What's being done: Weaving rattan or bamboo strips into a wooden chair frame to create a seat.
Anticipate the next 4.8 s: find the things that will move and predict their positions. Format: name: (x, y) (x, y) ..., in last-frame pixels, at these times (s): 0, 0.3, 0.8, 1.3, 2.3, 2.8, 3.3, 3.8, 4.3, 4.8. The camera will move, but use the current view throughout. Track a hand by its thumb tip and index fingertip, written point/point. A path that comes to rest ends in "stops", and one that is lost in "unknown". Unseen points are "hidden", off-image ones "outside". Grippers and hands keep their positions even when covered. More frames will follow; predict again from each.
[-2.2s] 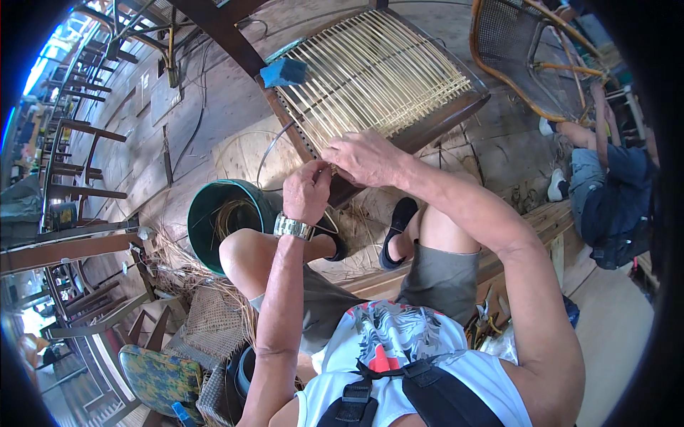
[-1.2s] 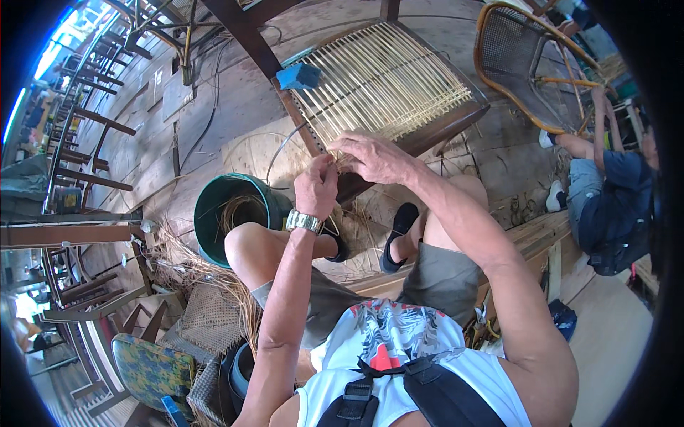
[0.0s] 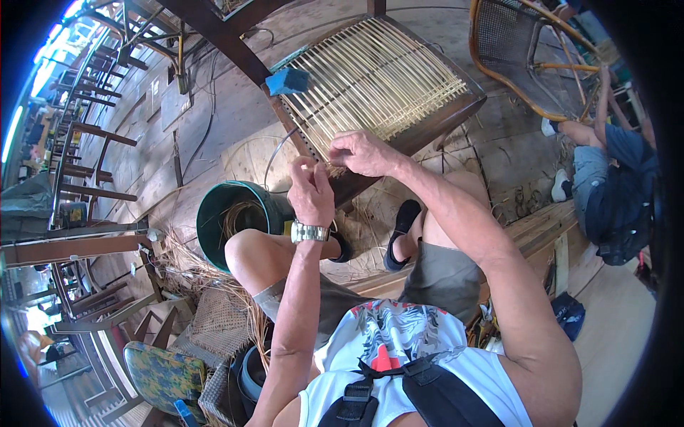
thin pale rattan strip: (324, 162) (324, 161) (332, 150) (336, 155) (328, 159) (331, 161) (328, 159) (331, 157) (331, 159) (331, 167)
left hand: (321, 166)/(311, 158) (322, 164)/(311, 157) (326, 156)/(323, 161) (332, 154)/(327, 150) (323, 161)/(320, 155) (329, 161)/(323, 165) (320, 155)/(318, 155) (329, 163)/(324, 154) (324, 174)/(329, 161) (323, 177)/(324, 174)
right hand: (335, 160)/(334, 156) (334, 159)/(332, 154) (339, 147)/(338, 145) (341, 147)/(341, 145) (342, 154)/(337, 147) stops

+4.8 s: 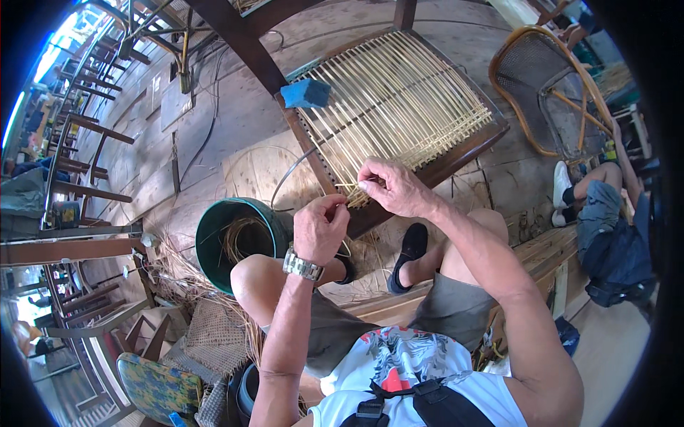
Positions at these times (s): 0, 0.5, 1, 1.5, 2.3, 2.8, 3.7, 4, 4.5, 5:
left hand: (341, 206)/(342, 202) (345, 216)/(345, 213) (343, 226)/(349, 215) (355, 193)/(353, 197) (349, 199)/(351, 202) (350, 205)/(347, 202) (354, 203)/(349, 199) (350, 199)/(346, 198) (350, 199)/(348, 199) (348, 195)/(342, 187)
right hand: (363, 184)/(367, 182) (365, 185)/(370, 182) (370, 187)/(373, 185) (368, 188)/(367, 185) (366, 187)/(357, 171) (365, 189)/(356, 176) (367, 187)/(355, 174) (368, 187)/(356, 175) (364, 186)/(357, 183) (364, 185)/(362, 183)

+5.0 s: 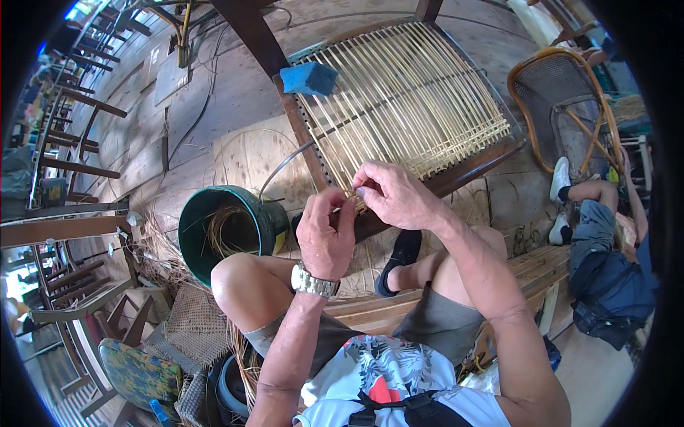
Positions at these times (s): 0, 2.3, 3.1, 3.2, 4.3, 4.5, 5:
left hand: (346, 199)/(340, 189) (352, 190)/(353, 189) (356, 189)/(358, 189) stops
right hand: (364, 189)/(362, 186) (362, 193)/(366, 192) (366, 187)/(377, 170) (365, 188)/(376, 171) (371, 189)/(372, 154) (369, 189)/(362, 174) (366, 188)/(364, 180)

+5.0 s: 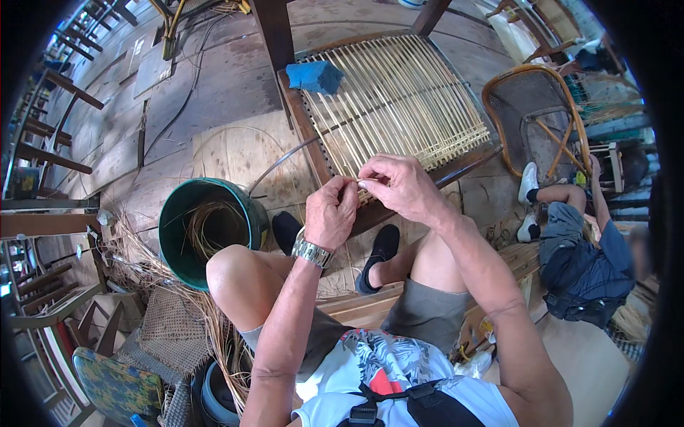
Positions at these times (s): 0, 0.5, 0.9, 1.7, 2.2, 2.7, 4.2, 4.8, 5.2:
thin pale rattan strip: (356, 181) (356, 179) (356, 181) (346, 186) stops
left hand: (354, 183)/(355, 187) (352, 180)/(354, 185) (353, 181)/(356, 186) (336, 193)/(343, 191) (336, 200)/(341, 201) (337, 193)/(329, 193) (346, 192)/(341, 190) (347, 190)/(338, 188) (346, 191)/(336, 192)
right hand: (366, 182)/(364, 175) (368, 181)/(361, 169) (368, 175)/(363, 174) (352, 171)/(353, 172) (348, 179)/(350, 176) (353, 181)/(349, 179) (350, 184)/(341, 183) (352, 188)/(353, 181) (354, 188)/(356, 181)

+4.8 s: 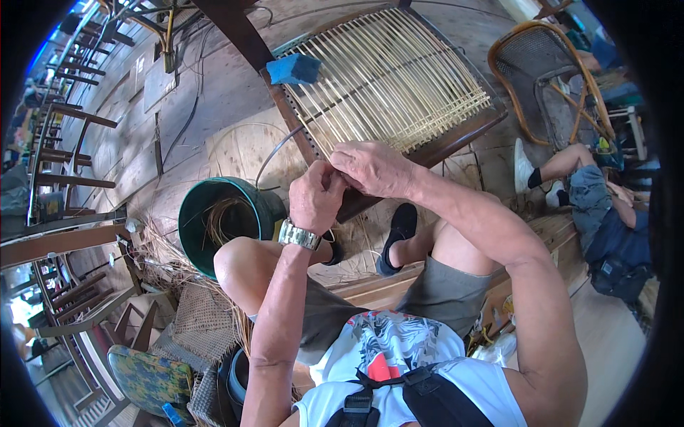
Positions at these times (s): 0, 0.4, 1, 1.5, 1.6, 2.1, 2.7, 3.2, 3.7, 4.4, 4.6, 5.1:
thin pale rattan strip: (333, 168) (334, 169) (327, 174) (330, 175) (330, 182) (332, 178) (329, 181) (323, 177) (297, 149) (329, 177) (324, 180) (322, 185)
yellow and green pruning shears: (483, 330) (483, 330) (483, 330) (483, 330) (483, 330) (483, 330) (483, 330) (483, 330) (483, 330) (493, 338) (474, 300) (367, 223)
left hand: (340, 173)/(333, 172) (339, 174)/(331, 177) (325, 171)/(326, 184) (327, 176)/(326, 187) (325, 180)/(322, 192) (329, 181)/(325, 192) (324, 180)/(318, 192) (313, 174)/(311, 178) (294, 153)/(292, 150) (325, 178)/(324, 174) (333, 187)/(331, 180) (336, 200)/(336, 190)
right hand: (344, 171)/(343, 163) (345, 170)/(346, 164) (345, 176)/(334, 171) (340, 173)/(336, 170) (339, 165)/(328, 157) (335, 169)/(340, 161) (352, 149)/(357, 140) (478, 183)/(478, 173) (455, 346)/(473, 341) (485, 346)/(490, 328) (496, 316)/(453, 288) (395, 222)/(347, 223)

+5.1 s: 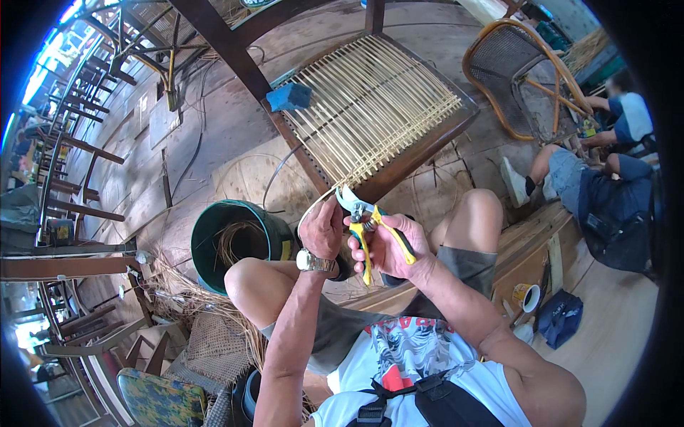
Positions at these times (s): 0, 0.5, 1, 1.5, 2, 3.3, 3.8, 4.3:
thin pale rattan strip: (324, 195) (329, 192) (332, 191) (333, 191) (335, 189) (320, 186) (300, 181) (311, 179)
yellow and green pruning shears: (366, 219) (368, 217) (382, 225) (388, 220) (382, 211) (508, 323) (489, 331) (493, 330)
left hand: (337, 208)/(336, 198) (337, 206)/(338, 197) (341, 203)/(344, 195) (338, 203)/(346, 192) (332, 203)/(345, 190) (310, 194)/(318, 190) (295, 189)/(297, 186) (306, 178)/(306, 177)
right hand: (390, 213)/(348, 222) (386, 214)/(353, 220) (394, 238)/(372, 228) (414, 215)/(368, 227) (406, 205)/(362, 215) (506, 326)/(501, 318) (475, 337)/(496, 329) (460, 336)/(468, 326)

